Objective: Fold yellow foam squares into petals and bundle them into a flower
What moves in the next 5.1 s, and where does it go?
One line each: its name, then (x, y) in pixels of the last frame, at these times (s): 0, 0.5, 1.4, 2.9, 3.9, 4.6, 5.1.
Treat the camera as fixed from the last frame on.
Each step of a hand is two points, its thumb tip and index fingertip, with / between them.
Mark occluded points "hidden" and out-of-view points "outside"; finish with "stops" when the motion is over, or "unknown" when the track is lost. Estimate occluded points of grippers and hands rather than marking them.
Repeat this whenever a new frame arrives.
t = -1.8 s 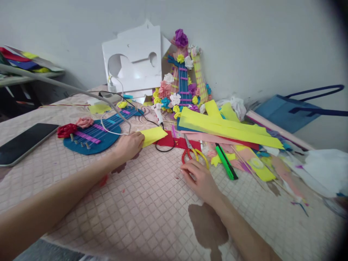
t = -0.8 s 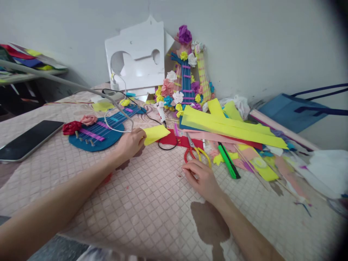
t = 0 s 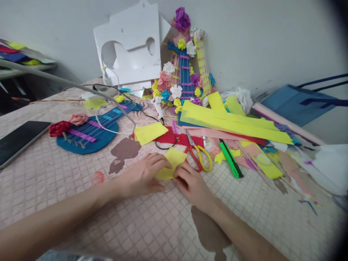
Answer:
yellow foam square: (171, 163) (169, 168) (161, 172) (164, 168) stops
left hand: (165, 187)/(171, 172) (160, 174)/(160, 178) (152, 181)/(154, 183) (156, 178)/(153, 180) (156, 178)/(156, 177) (156, 180)/(158, 180) (156, 199)/(158, 181)
right hand: (178, 179)/(174, 181) (180, 180)/(174, 182) (172, 184)/(169, 187) (169, 181)/(171, 184) (169, 181)/(169, 182) (167, 182)/(167, 182) (163, 187)/(166, 182)

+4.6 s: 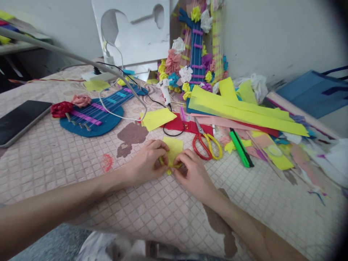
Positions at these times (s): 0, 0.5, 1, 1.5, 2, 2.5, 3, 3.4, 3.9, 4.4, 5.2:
left hand: (165, 165)/(167, 165) (166, 183)/(167, 166) (161, 168)/(162, 170) (163, 164)/(162, 165) (165, 164)/(165, 164) (165, 164)/(167, 164) (167, 165)/(167, 165) (165, 170)/(167, 165) (166, 181)/(167, 166) (160, 155)/(163, 158) (162, 170)/(168, 166)
right hand: (176, 168)/(176, 167) (172, 172)/(175, 167) (182, 175)/(180, 176) (178, 167)/(179, 169) (176, 166)/(177, 168) (176, 165)/(176, 166) (176, 166)/(175, 167) (174, 173)/(175, 167) (173, 167)/(175, 167) (169, 170)/(173, 166) (178, 167)/(177, 167)

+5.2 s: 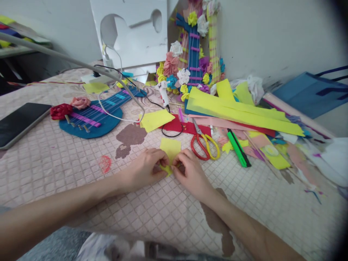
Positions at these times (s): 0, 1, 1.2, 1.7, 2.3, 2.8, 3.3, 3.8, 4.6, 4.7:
yellow foam square: (170, 154) (170, 154) (171, 154) (170, 153) (170, 155) (168, 156) (169, 156) (175, 171) (177, 161) (176, 162)
left hand: (161, 171)/(166, 167) (165, 173)/(166, 166) (166, 174)/(166, 167) (166, 171)/(165, 166) (161, 162)/(160, 159) (165, 147)/(166, 135) (164, 149)/(164, 136) (176, 158)/(179, 153) (169, 151)/(166, 149) (170, 148)/(167, 147)
right hand: (176, 167)/(176, 168) (174, 167)/(175, 167) (177, 167)/(178, 162) (172, 168)/(176, 161) (173, 166)/(176, 162) (183, 157)/(181, 156) (184, 153)/(183, 152) (183, 157)/(182, 152) (188, 156)/(190, 150) (186, 159)/(188, 153)

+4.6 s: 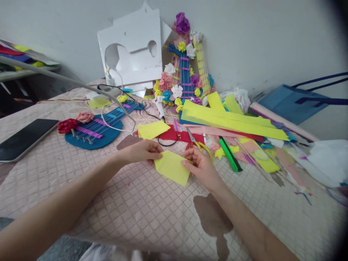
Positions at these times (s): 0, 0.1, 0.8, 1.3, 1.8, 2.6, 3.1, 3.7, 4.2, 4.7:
left hand: (165, 158)/(163, 157) (165, 155)/(164, 155) (161, 151)/(162, 147) (166, 159)/(167, 148) (159, 177)/(162, 182) (159, 175)/(160, 178) (160, 175)/(159, 176) (158, 182)/(162, 181) (160, 175)/(161, 176) (161, 174)/(161, 175)
right hand: (183, 162)/(184, 157) (181, 165)/(182, 159) (185, 170)/(176, 170) (180, 173)/(178, 173) (183, 180)/(174, 178) (173, 178)/(174, 178) (173, 178)/(174, 179) (178, 184)/(173, 184) (173, 178)/(174, 179) (174, 177)/(174, 178)

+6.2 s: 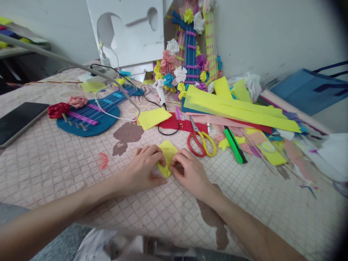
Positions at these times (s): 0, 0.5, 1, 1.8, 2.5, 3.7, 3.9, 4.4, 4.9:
left hand: (162, 178)/(164, 167) (168, 170)/(163, 167) (164, 168)/(163, 167) (162, 165)/(163, 166) (165, 171)/(163, 167) (164, 171)/(163, 167) (165, 172)/(164, 167) (160, 163)/(161, 166) (155, 157)/(158, 159)
right hand: (175, 167)/(173, 168) (175, 167)/(174, 168) (175, 167)/(174, 168) (174, 166)/(174, 168) (174, 167)/(174, 168) (181, 160)/(178, 161) (176, 166)/(172, 168) (169, 170)/(169, 167) (169, 172)/(168, 166)

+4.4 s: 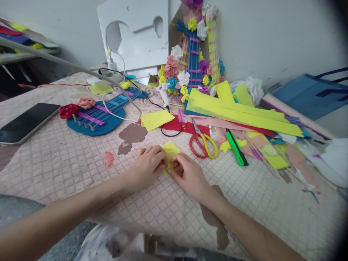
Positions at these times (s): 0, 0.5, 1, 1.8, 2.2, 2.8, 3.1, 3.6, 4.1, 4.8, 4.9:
yellow foam square: (170, 156) (169, 157) (170, 156) (163, 162) (162, 162) (160, 159) stops
left hand: (163, 163)/(164, 166) (158, 157)/(162, 159) (175, 180)/(172, 171) (146, 164)/(151, 168) (145, 168)/(151, 172) (148, 167)/(147, 168) stops
right hand: (172, 170)/(172, 167) (171, 172)/(171, 166) (182, 169)/(177, 168) (179, 164)/(175, 164) (175, 167)/(172, 168) (175, 165)/(174, 166) stops

